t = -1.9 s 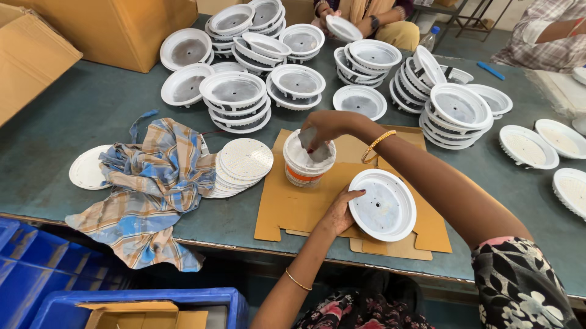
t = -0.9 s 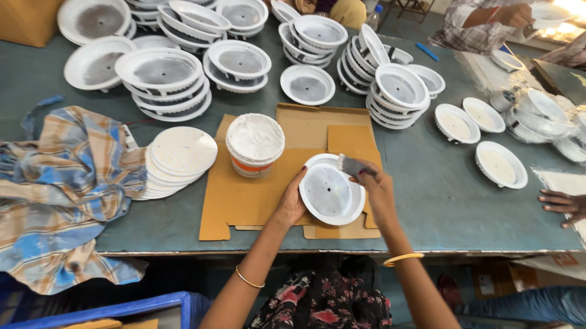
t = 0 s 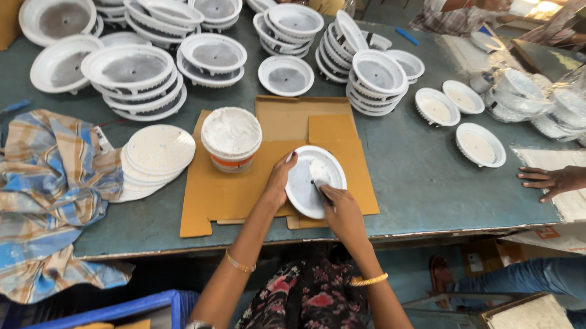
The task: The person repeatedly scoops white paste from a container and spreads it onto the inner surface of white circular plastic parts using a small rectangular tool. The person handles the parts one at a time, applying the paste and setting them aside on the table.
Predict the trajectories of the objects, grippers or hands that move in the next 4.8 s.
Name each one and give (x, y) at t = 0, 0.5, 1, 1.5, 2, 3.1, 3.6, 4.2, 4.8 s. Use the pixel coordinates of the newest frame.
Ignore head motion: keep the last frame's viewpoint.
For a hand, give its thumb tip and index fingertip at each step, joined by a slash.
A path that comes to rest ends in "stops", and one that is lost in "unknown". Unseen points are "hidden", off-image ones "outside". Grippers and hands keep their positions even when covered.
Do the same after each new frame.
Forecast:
small grey rectangular scraper: (322, 190) (330, 182) (313, 201) (314, 216) (325, 216) (328, 203) (319, 221) (321, 208) (298, 209)
white round plastic housing: (315, 182) (310, 203) (312, 200) (311, 195) (318, 200) (313, 202) stops
left hand: (296, 153)/(300, 149) (302, 182)/(306, 169) (308, 171)/(311, 163) (302, 160)/(311, 160) (312, 168)/(312, 162) (298, 178)/(300, 167) (293, 179)/(297, 168) (286, 182)/(291, 169) (285, 183)/(288, 169)
right hand: (327, 204)/(323, 187) (325, 183)/(325, 177) (309, 202)/(306, 188) (328, 230)/(309, 221) (327, 220)/(322, 207) (323, 200)/(318, 191) (317, 225)/(309, 211) (316, 207)/(315, 198) (297, 213)/(293, 193)

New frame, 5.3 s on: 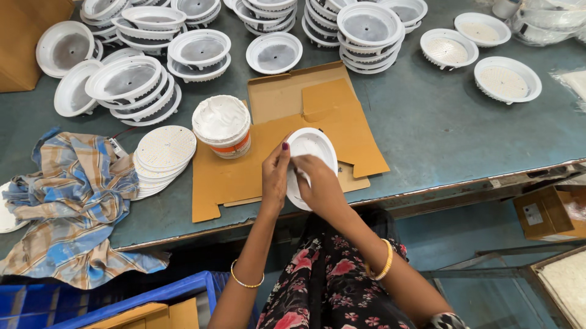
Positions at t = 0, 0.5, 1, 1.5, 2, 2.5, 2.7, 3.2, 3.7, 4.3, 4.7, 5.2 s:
small grey rectangular scraper: (302, 174) (329, 172) (320, 177) (351, 163) (368, 165) (353, 143) (280, 114) (237, 121) (230, 116) (226, 125) (234, 107) (251, 110)
white round plastic housing: (309, 168) (310, 167) (314, 169) (325, 153) stops
flat white LED disc: (166, 148) (166, 148) (166, 148) (166, 148) (166, 148) (170, 148) (173, 148) (151, 150) (192, 182) (191, 183) (189, 184) (198, 185)
left hand: (285, 145)/(293, 135) (287, 140)/(297, 133) (287, 150)/(294, 139) (289, 141)/(300, 137) (170, 159)/(152, 143) (202, 140)/(140, 133) (211, 141)/(144, 125) (134, 151)/(136, 132) (152, 203)/(188, 163) (149, 202)/(182, 165) (150, 202)/(186, 164) (158, 201)/(193, 164)
right hand: (301, 177)/(291, 161) (335, 181)/(325, 168) (319, 182)/(314, 171) (351, 170)/(347, 160) (367, 164)/(363, 157) (350, 145)/(348, 137) (289, 116)/(284, 111) (244, 122)/(239, 122) (233, 120)/(215, 108) (235, 126)/(225, 118) (241, 108)/(233, 98) (253, 108)/(253, 95)

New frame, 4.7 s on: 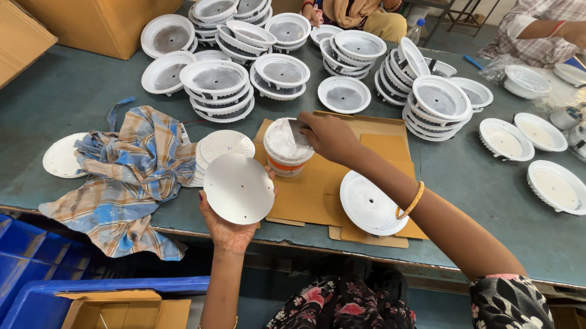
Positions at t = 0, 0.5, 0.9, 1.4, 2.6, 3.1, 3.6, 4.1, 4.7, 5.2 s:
small grey rectangular scraper: (299, 132) (315, 139) (333, 188) (303, 213) (342, 232) (335, 240) (342, 244) (343, 238) (350, 233) (342, 242)
flat white LED disc: (238, 188) (246, 192) (287, 207) (304, 216) (321, 226) (324, 233) (320, 236) (322, 220) (323, 211) (313, 209)
left hand: (201, 194)/(239, 168) (208, 195)/(245, 170) (251, 203)/(291, 187) (272, 215)/(302, 201) (308, 221)/(324, 206) (301, 208)/(334, 211) (294, 211)/(328, 215) (309, 213)/(326, 204) (320, 221)/(317, 181) (298, 210)/(319, 193)
right hand: (305, 134)/(301, 123) (317, 138)/(322, 127) (340, 198)/(338, 182) (312, 236)/(303, 208) (336, 231)/(334, 218) (352, 251)/(339, 237) (353, 252)/(340, 235) (340, 241)/(337, 225) (345, 234)/(342, 225) (337, 243)/(331, 226)

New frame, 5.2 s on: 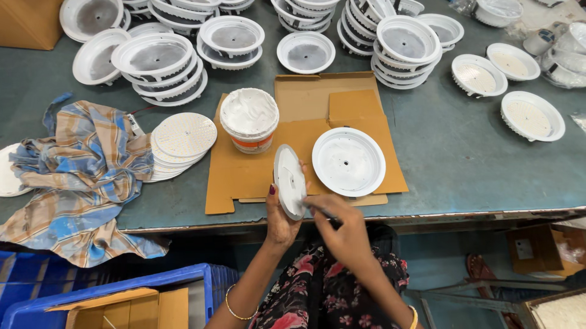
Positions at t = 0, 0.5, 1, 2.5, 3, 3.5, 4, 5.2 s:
small grey rectangular scraper: (320, 210) (324, 207) (316, 208) (312, 184) (388, 183) (476, 168) (469, 169) (448, 173)
white round plastic housing: (349, 162) (349, 162) (349, 162) (349, 162) (349, 162) (349, 162) (347, 162) (491, 70)
flat white LED disc: (289, 182) (298, 185) (298, 188) (308, 196) (301, 182) (352, 156) (342, 164) (486, 73)
left hand: (272, 186)/(294, 164) (294, 197)/(290, 157) (283, 188)/(303, 169) (276, 185)/(311, 176) (263, 170)/(313, 159) (368, 180)/(368, 143) (325, 166)/(310, 152) (478, 68)/(462, 58)
right hand: (316, 212)/(307, 197) (317, 210)/(316, 202) (312, 208)/(305, 196) (319, 187)/(310, 174) (384, 183)/(378, 181) (476, 161)/(484, 156) (468, 164)/(475, 159) (449, 171)/(450, 166)

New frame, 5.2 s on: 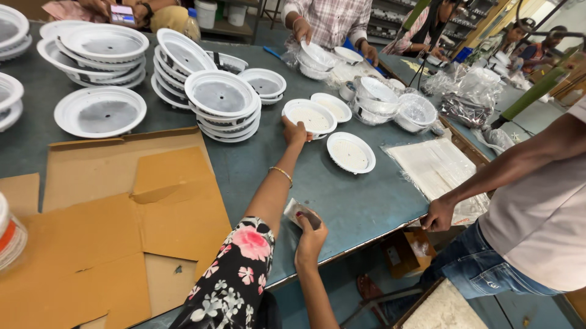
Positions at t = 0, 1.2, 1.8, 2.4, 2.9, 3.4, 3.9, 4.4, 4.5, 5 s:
small grey rectangular scraper: (301, 216) (307, 207) (307, 208) (308, 205) (309, 201) (122, 172) (14, 193) (33, 196) (25, 190) (26, 196)
white round plastic housing: (101, 111) (101, 111) (118, 110) (178, 130) (138, 250) (142, 249) (125, 260) (125, 262) stops
left hand: (301, 115)/(288, 107) (148, 107)/(106, 96) (98, 103)/(84, 111) (149, 124)/(144, 140) (105, 236)/(98, 245) (108, 259)/(118, 225) (95, 251)/(116, 226) (86, 238)/(114, 226) stops
right hand: (301, 214)/(302, 207) (306, 208)/(309, 201) (305, 207)/(308, 200) (307, 201)/(311, 194) (306, 198)/(310, 192) (123, 181)/(112, 167) (31, 187)/(17, 199) (47, 198)/(37, 204) (37, 195)/(24, 191) (38, 206)/(3, 180)

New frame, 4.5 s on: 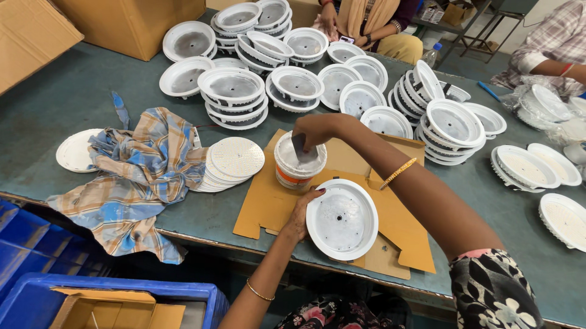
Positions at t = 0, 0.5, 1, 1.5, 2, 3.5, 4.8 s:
small grey rectangular scraper: (304, 148) (298, 151) (320, 147) (366, 190) (341, 214) (354, 240) (354, 265)
white round plastic housing: (342, 219) (342, 219) (343, 218) (340, 219) (337, 219) (354, 231) (357, 236)
left hand: (322, 191)/(329, 188) (321, 192)/(331, 189) (321, 192)/(334, 194) (317, 186)/(335, 188) (315, 193)/(332, 197) (350, 208)/(353, 194) (357, 223)/(352, 201)
right hand: (309, 153)/(302, 148) (303, 160)/(291, 137) (319, 150)/(321, 136) (369, 192)/(362, 182) (344, 234)/(344, 208) (351, 238)/(348, 222) (351, 265)/(350, 262)

